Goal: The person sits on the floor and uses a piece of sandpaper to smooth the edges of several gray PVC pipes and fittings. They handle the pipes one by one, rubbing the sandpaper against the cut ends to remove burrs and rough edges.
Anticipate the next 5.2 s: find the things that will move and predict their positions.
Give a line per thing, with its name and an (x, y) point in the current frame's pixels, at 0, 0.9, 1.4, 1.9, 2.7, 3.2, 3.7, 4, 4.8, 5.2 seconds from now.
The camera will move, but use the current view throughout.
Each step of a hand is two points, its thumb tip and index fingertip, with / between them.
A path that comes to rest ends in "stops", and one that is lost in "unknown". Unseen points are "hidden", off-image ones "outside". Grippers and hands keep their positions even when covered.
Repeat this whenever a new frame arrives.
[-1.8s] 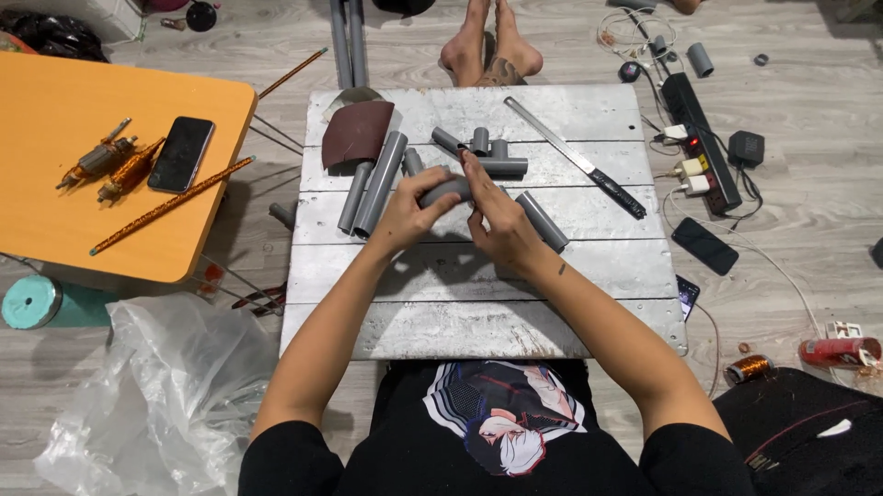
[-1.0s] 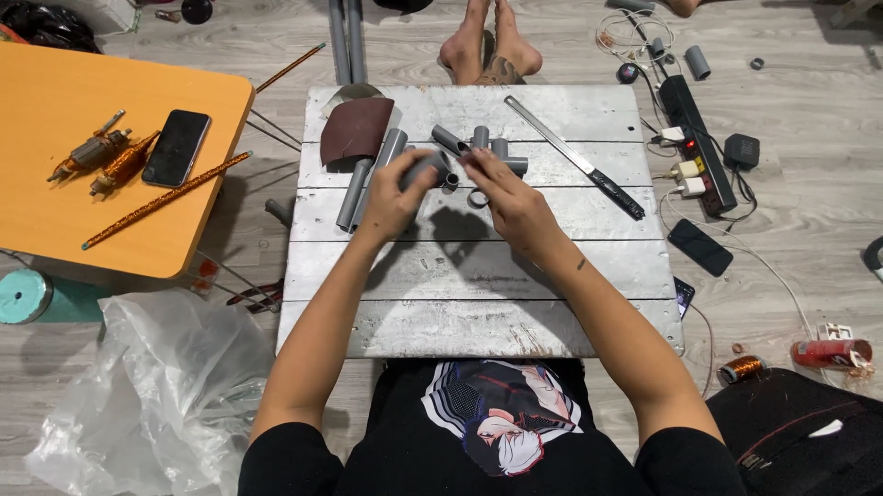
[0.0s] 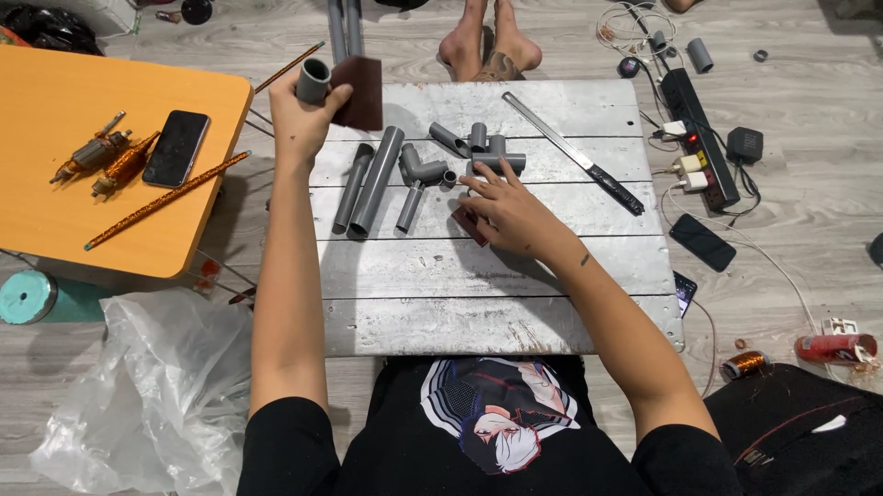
short gray PVC pipe: (313, 83) (425, 154) (407, 149) (420, 161) (409, 161) (408, 157) (411, 161) (441, 169) stops
large maroon sandpaper sheet: (357, 94) (488, 166) (667, 177) (662, 172) (489, 175) (477, 175) (488, 175) (496, 159) (506, 135) (475, 145)
left hand: (346, 93)/(330, 93) (473, 165)/(446, 162) (458, 159)/(433, 157) (461, 178)/(447, 173) (445, 174)/(441, 122) (432, 161)/(442, 147) (454, 163)/(454, 144) (471, 185)/(457, 132) (474, 188)/(444, 166) (464, 177)/(447, 159)
right hand: (482, 221)/(461, 204) (506, 194)/(510, 177) (730, 179)/(734, 158) (702, 149)/(704, 141) (528, 145)/(524, 133) (497, 181)/(504, 131) (491, 180)/(497, 156) (494, 153)/(507, 153) (503, 156)/(500, 167) (484, 182)/(468, 171)

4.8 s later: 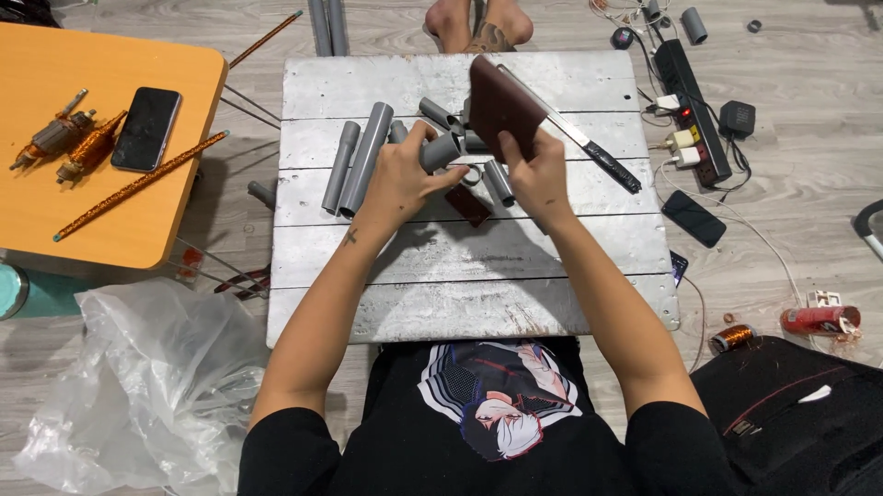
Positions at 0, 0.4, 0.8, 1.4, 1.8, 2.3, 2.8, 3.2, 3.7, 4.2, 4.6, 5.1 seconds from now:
short gray PVC pipe: (439, 152) (439, 147) (435, 146) (422, 135) (442, 154) (438, 150) (432, 149) (438, 155) (441, 159) (422, 147) (437, 167) (444, 170)
large maroon sandpaper sheet: (502, 110) (469, 122) (465, 126) (475, 130) (486, 117) (457, 125) (508, 112) (485, 122) (493, 119) (509, 183) (490, 232) (490, 231)
left hand: (469, 167)/(436, 144) (458, 156)/(440, 136) (453, 155)/(436, 133) (440, 141)/(421, 126) (456, 165)/(448, 134) (458, 161)/(448, 135) (458, 170)/(441, 125) (459, 176)/(449, 137) (440, 160)/(459, 143) (434, 152)/(437, 125) (456, 181)/(453, 148) (459, 186)/(461, 155)
right hand: (498, 133)/(495, 144) (478, 161)/(461, 149) (475, 168)/(455, 161) (491, 165)/(469, 150) (496, 161)/(482, 128) (465, 185)/(460, 125) (524, 151)/(514, 107) (500, 163)/(492, 115) (506, 161)/(507, 106) (549, 155)/(508, 141) (477, 184)/(473, 162) (477, 181)/(466, 174)

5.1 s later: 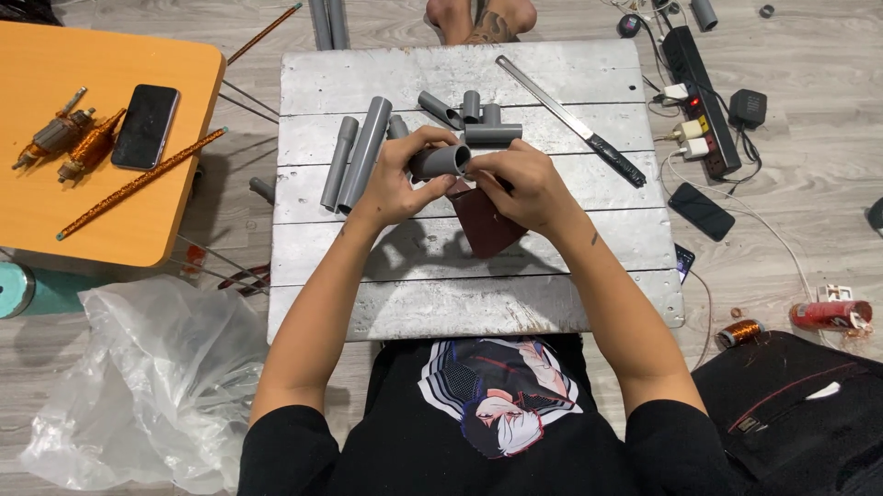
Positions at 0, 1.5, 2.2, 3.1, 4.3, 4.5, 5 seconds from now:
short gray PVC pipe: (441, 161) (424, 141) (435, 151) (443, 156) (411, 123) (409, 126) (393, 125)
large maroon sandpaper sheet: (490, 223) (498, 123) (487, 123) (477, 133) (504, 106) (498, 109) (490, 109)
left hand: (457, 177)/(459, 145) (445, 154)/(437, 120) (458, 158)/(446, 127) (465, 162)/(456, 132) (424, 116)/(415, 84) (404, 111)/(415, 91) (444, 126)/(419, 123)
right hand: (476, 172)/(464, 164) (501, 140)/(512, 120) (488, 149)/(477, 108) (471, 166)/(456, 146) (486, 141)/(501, 103) (483, 145)/(499, 104) (476, 150)/(489, 105)

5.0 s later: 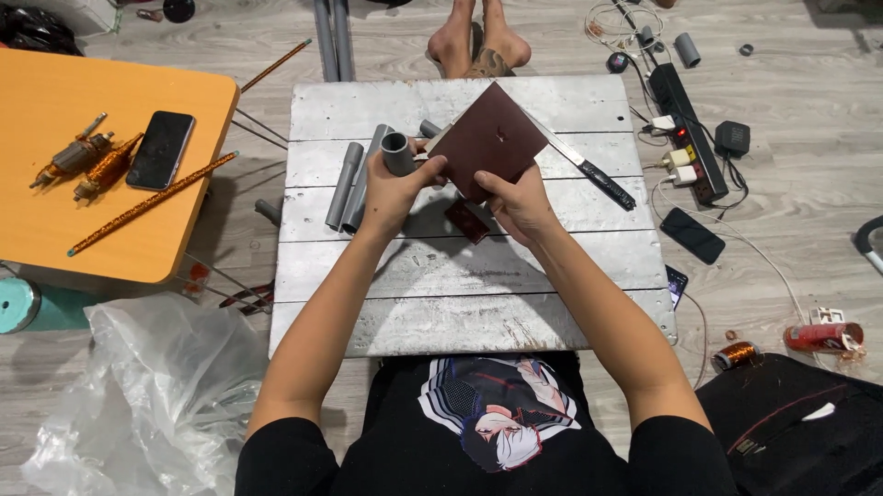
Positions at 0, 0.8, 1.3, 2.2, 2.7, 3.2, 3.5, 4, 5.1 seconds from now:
short gray PVC pipe: (397, 154) (400, 160) (403, 170) (383, 164) (404, 167) (409, 173) (409, 170) (404, 165) (388, 159)
large maroon sandpaper sheet: (488, 141) (479, 143) (478, 146) (518, 132) (511, 143) (486, 154) (487, 157) (483, 157) (472, 142)
left hand: (445, 156)/(421, 153) (445, 165)/(430, 130) (453, 178)/(422, 165) (432, 162)/(403, 158) (461, 182)/(424, 168) (458, 203)/(426, 180) (454, 195)/(426, 178) (451, 180)/(425, 171) (435, 160)/(405, 157)
right hand: (475, 178)/(487, 136) (491, 161)/(520, 109) (518, 147)/(510, 120) (560, 144)/(529, 124) (556, 145)/(564, 118) (491, 179)/(477, 144) (471, 193)/(477, 144) (464, 196)/(472, 141) (490, 157)/(492, 143)

